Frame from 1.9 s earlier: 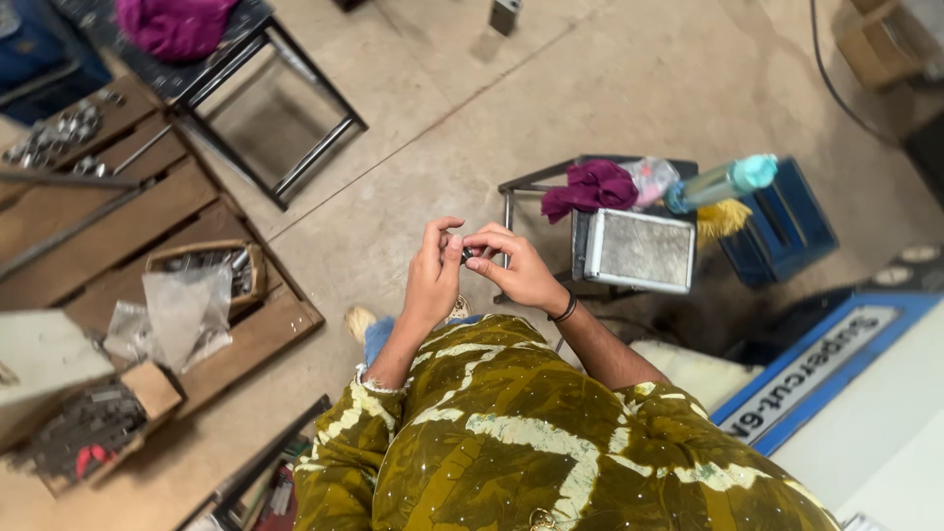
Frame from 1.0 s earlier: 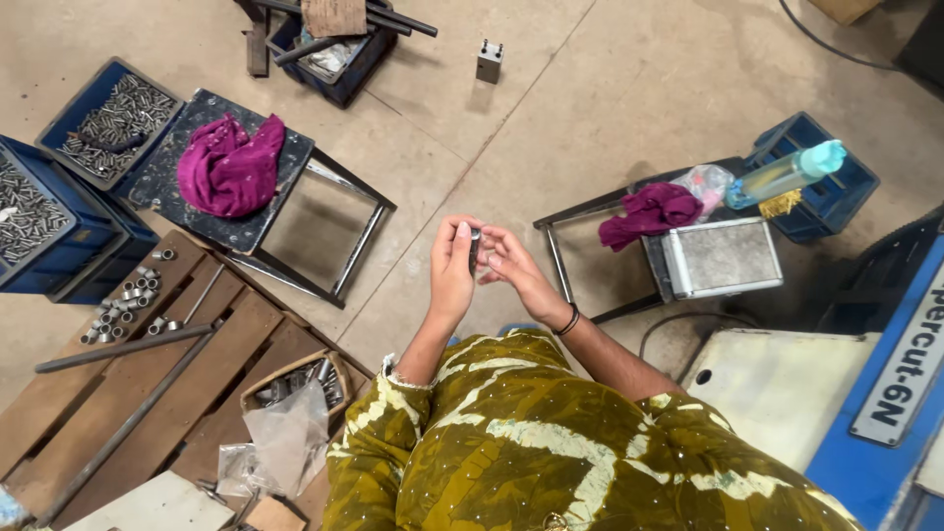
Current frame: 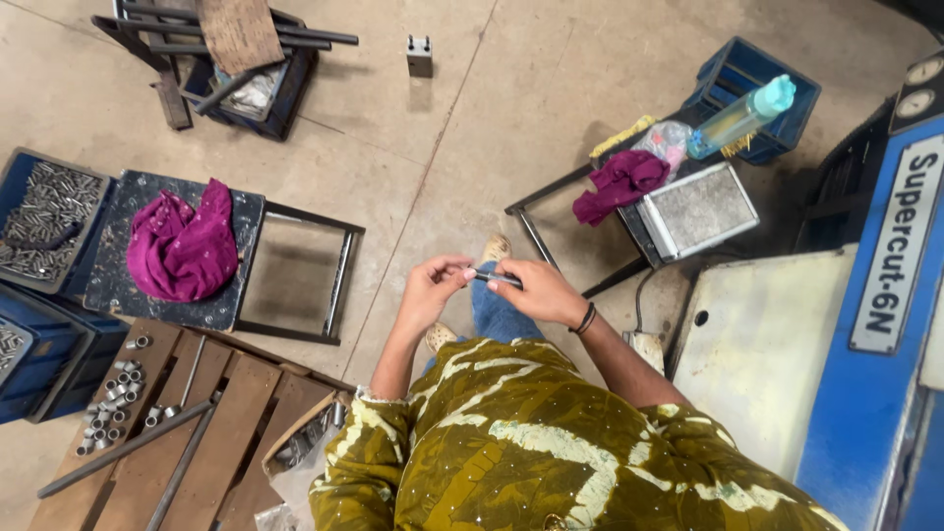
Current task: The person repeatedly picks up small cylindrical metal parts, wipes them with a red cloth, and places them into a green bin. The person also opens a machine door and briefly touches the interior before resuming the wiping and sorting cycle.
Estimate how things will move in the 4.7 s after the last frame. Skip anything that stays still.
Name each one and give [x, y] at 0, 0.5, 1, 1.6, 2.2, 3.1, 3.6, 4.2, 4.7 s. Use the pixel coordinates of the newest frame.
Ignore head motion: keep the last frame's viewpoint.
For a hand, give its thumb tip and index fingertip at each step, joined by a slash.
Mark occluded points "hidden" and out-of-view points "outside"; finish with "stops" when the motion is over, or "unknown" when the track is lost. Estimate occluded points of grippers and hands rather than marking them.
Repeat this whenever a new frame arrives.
small cylindrical metal part: [496, 277] [504, 225] [555, 118] [600, 58] [582, 27] outside outside outside outside
left hand: [470, 275]/[471, 264] [482, 232]/[481, 213] [531, 123]/[528, 115] [579, 62]/[577, 52] [558, 28]/[557, 23] outside outside outside outside
right hand: [490, 288]/[500, 282] [499, 236]/[506, 231] [549, 124]/[548, 122] [592, 60]/[589, 61] [576, 25]/[573, 31] outside outside outside outside

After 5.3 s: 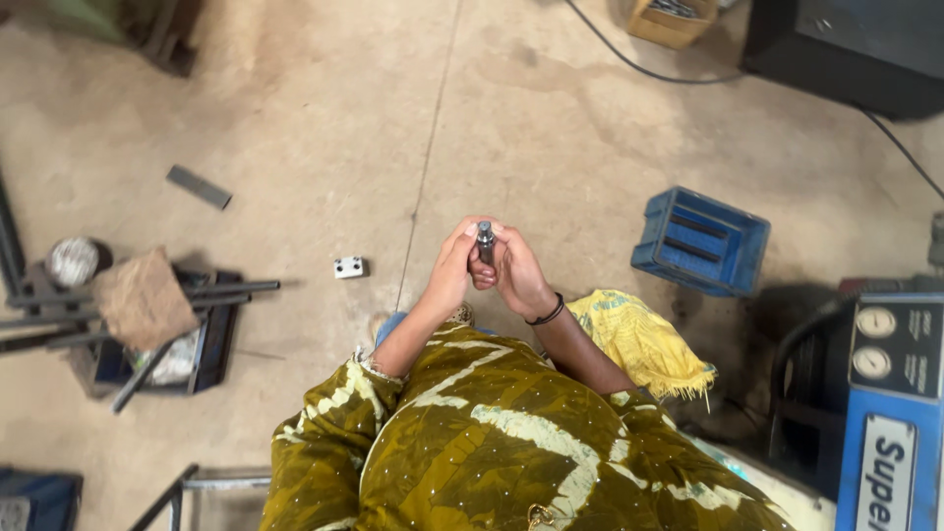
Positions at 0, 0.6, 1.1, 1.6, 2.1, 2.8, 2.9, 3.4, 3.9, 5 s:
small cylindrical metal part: [485, 243] [532, 208] [492, 115] [426, 44] [379, 36] outside outside outside outside outside
left hand: [470, 228]/[494, 229] [531, 168]/[549, 198] [486, 75]/[507, 105] [415, 11]/[448, 28] [370, 10]/[393, 16] outside outside outside outside outside
right hand: [499, 225]/[480, 255] [544, 193]/[521, 191] [492, 117]/[479, 123] [421, 38]/[413, 39] [378, 37]/[372, 39] outside outside outside outside outside

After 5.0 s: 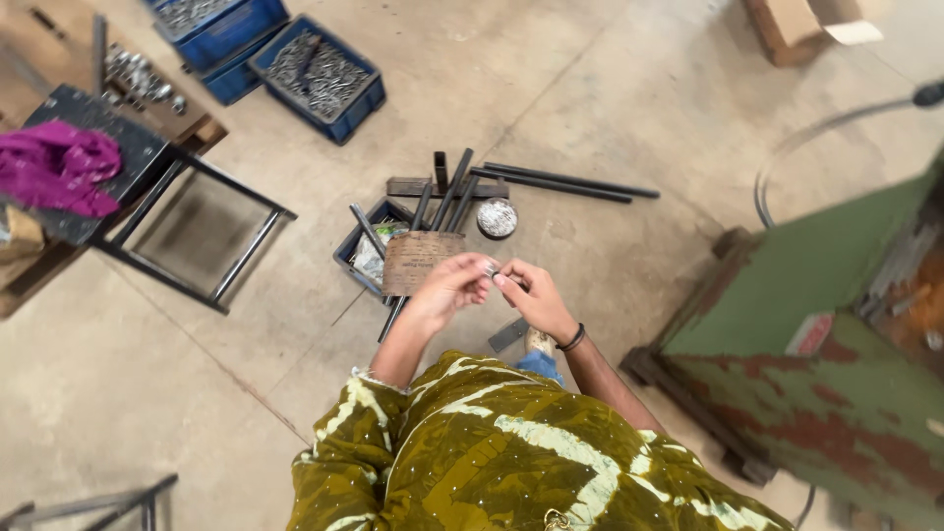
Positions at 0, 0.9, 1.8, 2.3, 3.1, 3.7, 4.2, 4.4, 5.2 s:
small cylindrical metal part: [501, 276] [592, 227] [622, 245] [612, 253] [536, 299] [440, 348] [373, 425] [376, 426] [520, 308]
left hand: [482, 262]/[492, 264] [572, 225]/[567, 214] [613, 257]/[606, 241] [609, 262]/[593, 258] [521, 309]/[509, 306] [426, 365]/[414, 353] [348, 437]/[355, 447] [354, 441]/[348, 432] [502, 321]/[499, 327]
right hand: [498, 279]/[500, 284] [583, 233]/[581, 218] [615, 253]/[613, 237] [605, 260]/[608, 249] [536, 313]/[523, 300] [446, 365]/[425, 358] [375, 445]/[352, 439] [379, 444]/[357, 437] [520, 328]/[507, 315]

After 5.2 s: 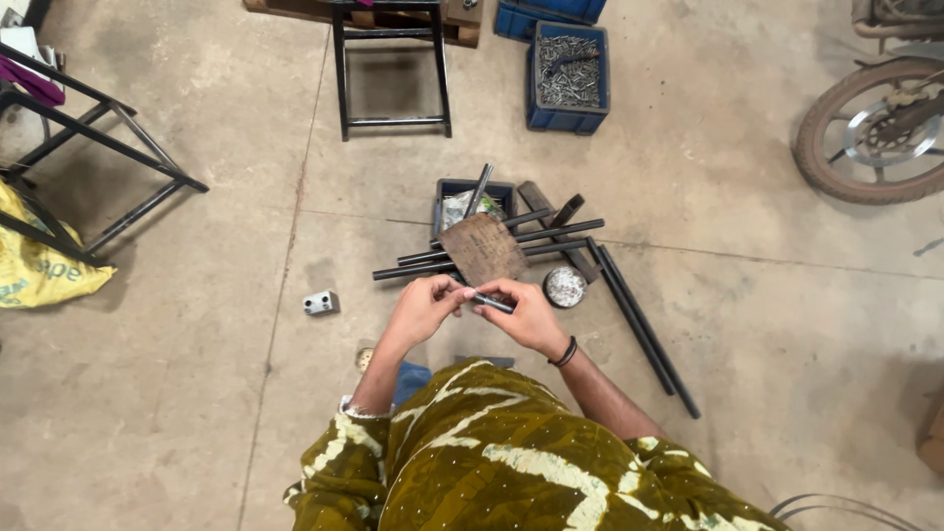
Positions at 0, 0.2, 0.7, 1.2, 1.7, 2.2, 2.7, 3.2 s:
small cylindrical metal part: [491, 302] [519, 325] [525, 359] [504, 378] [457, 400] [434, 397] [411, 371] [361, 370]
left hand: [469, 293]/[464, 299] [500, 315]/[489, 322] [514, 372]/[509, 348] [491, 399]/[480, 378] [446, 426]/[435, 404] [419, 405]/[411, 385] [385, 362]/[411, 386] [335, 373]/[361, 374]
right hand: [475, 311]/[478, 295] [504, 334]/[500, 318] [516, 363]/[510, 349] [497, 386]/[491, 377] [450, 402]/[445, 400] [417, 365]/[445, 397] [403, 354]/[422, 394] [345, 350]/[372, 382]

